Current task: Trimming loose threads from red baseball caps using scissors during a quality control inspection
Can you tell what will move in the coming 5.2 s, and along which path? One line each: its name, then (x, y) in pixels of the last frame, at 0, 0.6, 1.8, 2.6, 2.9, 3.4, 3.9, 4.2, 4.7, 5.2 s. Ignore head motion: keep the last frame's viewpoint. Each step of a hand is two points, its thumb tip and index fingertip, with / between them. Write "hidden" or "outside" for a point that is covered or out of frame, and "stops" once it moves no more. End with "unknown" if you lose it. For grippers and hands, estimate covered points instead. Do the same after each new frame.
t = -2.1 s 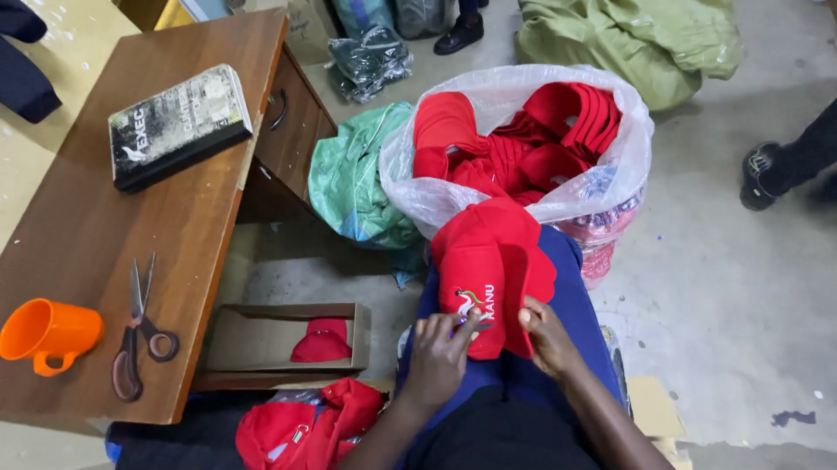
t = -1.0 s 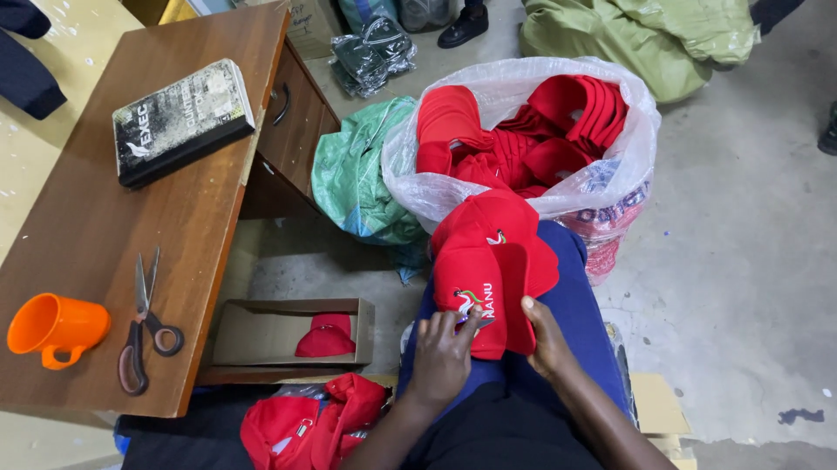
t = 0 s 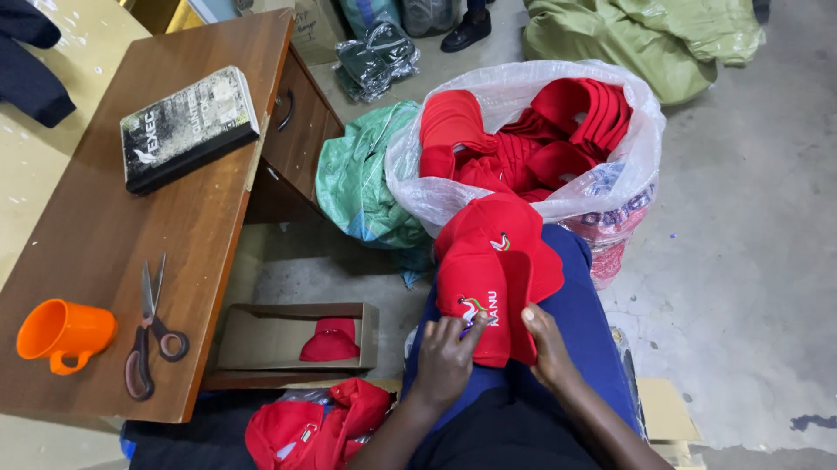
right hand: (521, 310)/(495, 300) (529, 313)/(500, 290) (524, 315)/(496, 296) (527, 323)/(500, 299) (529, 329)/(504, 293) stops

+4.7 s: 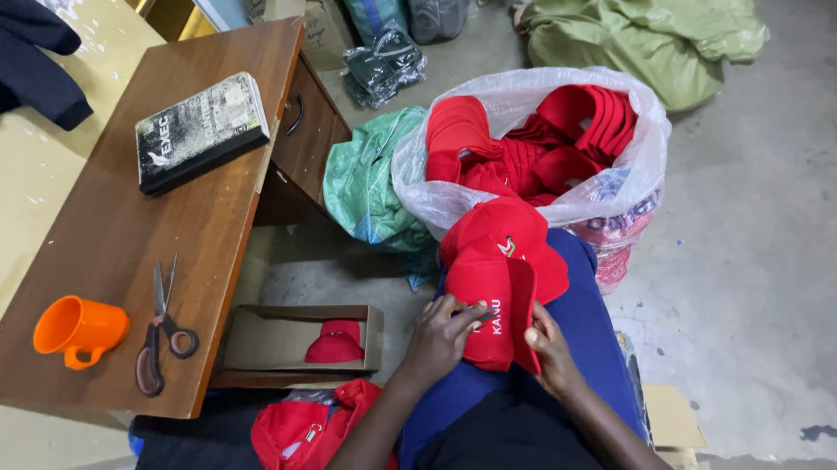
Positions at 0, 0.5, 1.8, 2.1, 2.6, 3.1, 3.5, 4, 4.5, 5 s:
red baseball cap: (492, 311) (492, 311) (483, 315) (483, 313) (475, 320) (463, 324) (338, 370) (254, 448) stops
red baseball cap: (511, 236) (511, 236) (511, 236) (511, 236) (511, 236) (511, 236) (511, 236) (511, 236) (505, 266) (522, 302)
red baseball cap: hidden hidden hidden hidden hidden hidden (436, 253) (436, 253) (437, 273) (444, 317)
small purple thread snips: (473, 315) (474, 313) hidden (442, 323) (435, 294) (411, 313) (336, 332) (367, 322) (483, 211) (494, 246)
left hand: (472, 323)/(486, 304) (468, 321)/(485, 302) (417, 293)/(406, 267) (463, 324)/(448, 286) (429, 298)/(438, 287) (418, 306)/(424, 284) (340, 329)/(348, 319) (368, 329)/(374, 321) (494, 212)/(503, 220) (503, 243)/(508, 231)
right hand: (527, 334)/(509, 297) (527, 331)/(510, 296) (536, 323)/(516, 290) (534, 323)/(509, 299) (531, 329)/(504, 300) (534, 351)/(503, 309) (542, 324)/(537, 322) (529, 317)/(519, 298) (528, 327)/(511, 309) (539, 387)/(539, 340)

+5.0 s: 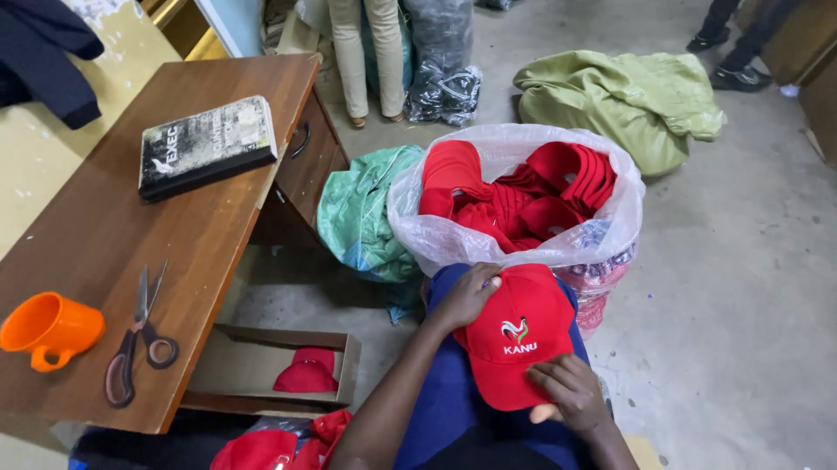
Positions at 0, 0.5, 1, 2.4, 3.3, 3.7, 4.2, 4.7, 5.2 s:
red baseball cap: (518, 334) (510, 327) (505, 339) (478, 340) stops
red baseball cap: (460, 334) (535, 318) stops
small purple thread snips: (489, 281) (436, 309) (446, 316) (460, 361) (459, 369) (447, 359) stops
left hand: (499, 278)/(503, 268) (440, 301)/(443, 295) (438, 322)/(445, 310) (458, 368)/(461, 354) (460, 373)/(459, 351) (451, 359)/(465, 357) (446, 375)/(449, 346) (439, 371)/(447, 346) (436, 370)/(449, 348)
right hand: (531, 419)/(531, 373) (578, 335)/(550, 318) (542, 351)/(519, 342) (511, 336)/(483, 335) (521, 370)/(490, 339) (521, 367)/(487, 341) (525, 361)/(487, 339) (528, 360)/(495, 345) (526, 360)/(491, 337)

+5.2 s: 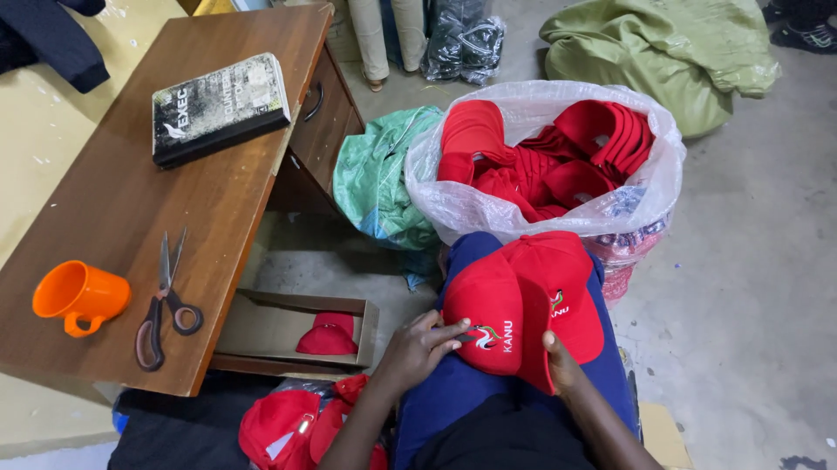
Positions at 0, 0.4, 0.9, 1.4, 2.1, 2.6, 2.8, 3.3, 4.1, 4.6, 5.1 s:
small purple thread snips: (463, 337) (468, 332) (465, 333) (472, 334) (487, 334) (487, 332) (484, 333) (488, 333) (492, 335) stops
left hand: (455, 342)/(468, 321) (465, 343)/(472, 318) (457, 341)/(465, 320) (465, 343)/(476, 320) (491, 348)/(496, 324) (476, 342)/(500, 324) (485, 345)/(500, 322) (489, 345)/(500, 322) (487, 342)/(497, 318) (495, 354)/(502, 329) (493, 352)/(502, 326)
right hand: (548, 334)/(512, 309) (551, 331)/(508, 314) (553, 330)/(513, 313) (541, 322)/(506, 309) (536, 326)/(517, 312) (538, 324)/(514, 306) (535, 325)/(516, 305) (540, 324)/(516, 304) (543, 320)/(512, 305) (541, 313)/(513, 305) (541, 313)/(513, 305)

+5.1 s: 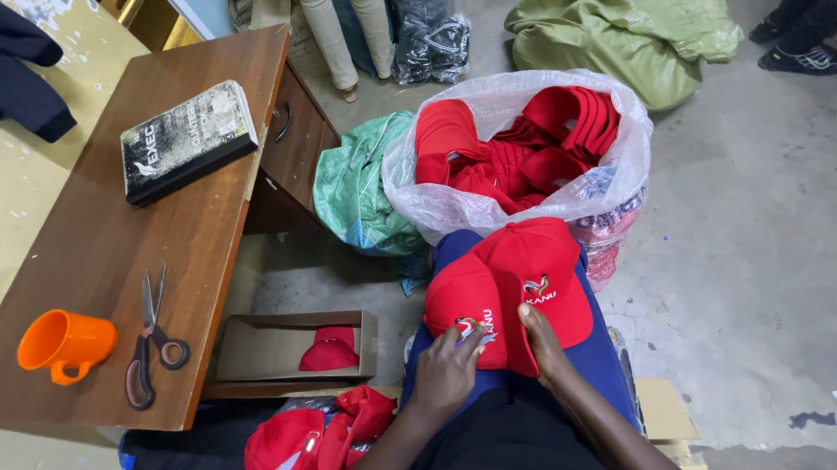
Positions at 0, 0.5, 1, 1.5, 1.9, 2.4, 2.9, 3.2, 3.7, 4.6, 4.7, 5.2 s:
right hand: (517, 305)/(491, 300) (519, 304)/(490, 302) (519, 305)/(495, 306) (521, 304)/(493, 302) (524, 302)/(488, 297) (523, 301)/(488, 297) (522, 301)/(488, 298) (529, 301)/(493, 296) (529, 307)/(490, 304) (514, 309)/(495, 302) (519, 311)/(514, 301) (517, 307)/(494, 303)

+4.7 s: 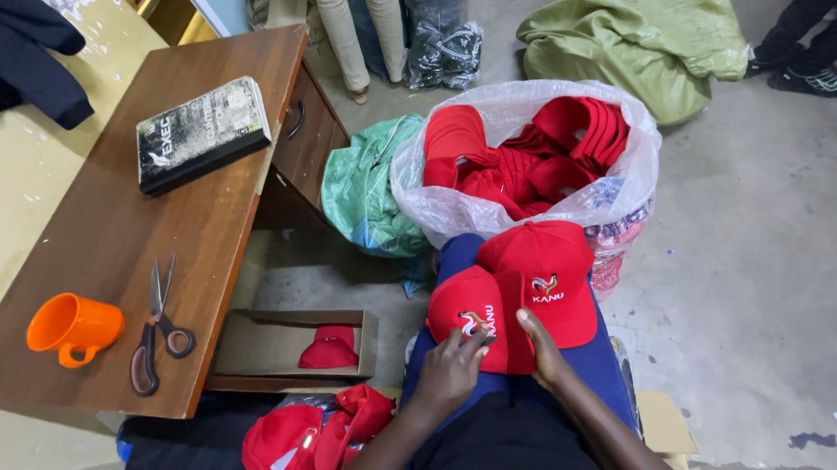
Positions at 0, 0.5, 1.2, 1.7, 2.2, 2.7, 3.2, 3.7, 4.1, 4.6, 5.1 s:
red baseball cap: (480, 321) (482, 323) (482, 323) (482, 323) (482, 325) (483, 328) (481, 326) (482, 326) (483, 323) (461, 320) (354, 421)
small purple thread snips: (476, 339) (476, 340) (476, 340) (475, 339) (476, 339) (478, 335) (471, 333) (472, 331) (462, 380) (384, 306) hidden
left hand: (483, 351)/(487, 328) (477, 350)/(483, 327) (480, 351)/(485, 328) (477, 349)/(485, 328) (478, 350)/(485, 330) (479, 347)/(490, 328) (459, 347)/(477, 325) (469, 343)/(479, 326) (471, 406)/(498, 402) (402, 303)/(415, 295) (352, 366)/(353, 371)
right hand: (523, 314)/(518, 304) (521, 310)/(498, 305) (523, 316)/(517, 304) (523, 317)/(515, 308) (523, 315)/(508, 314) (523, 312)/(503, 309) (523, 320)/(498, 312) (525, 321)/(502, 309) (529, 318)/(501, 310) (519, 371)/(496, 327) (552, 358)/(567, 326)

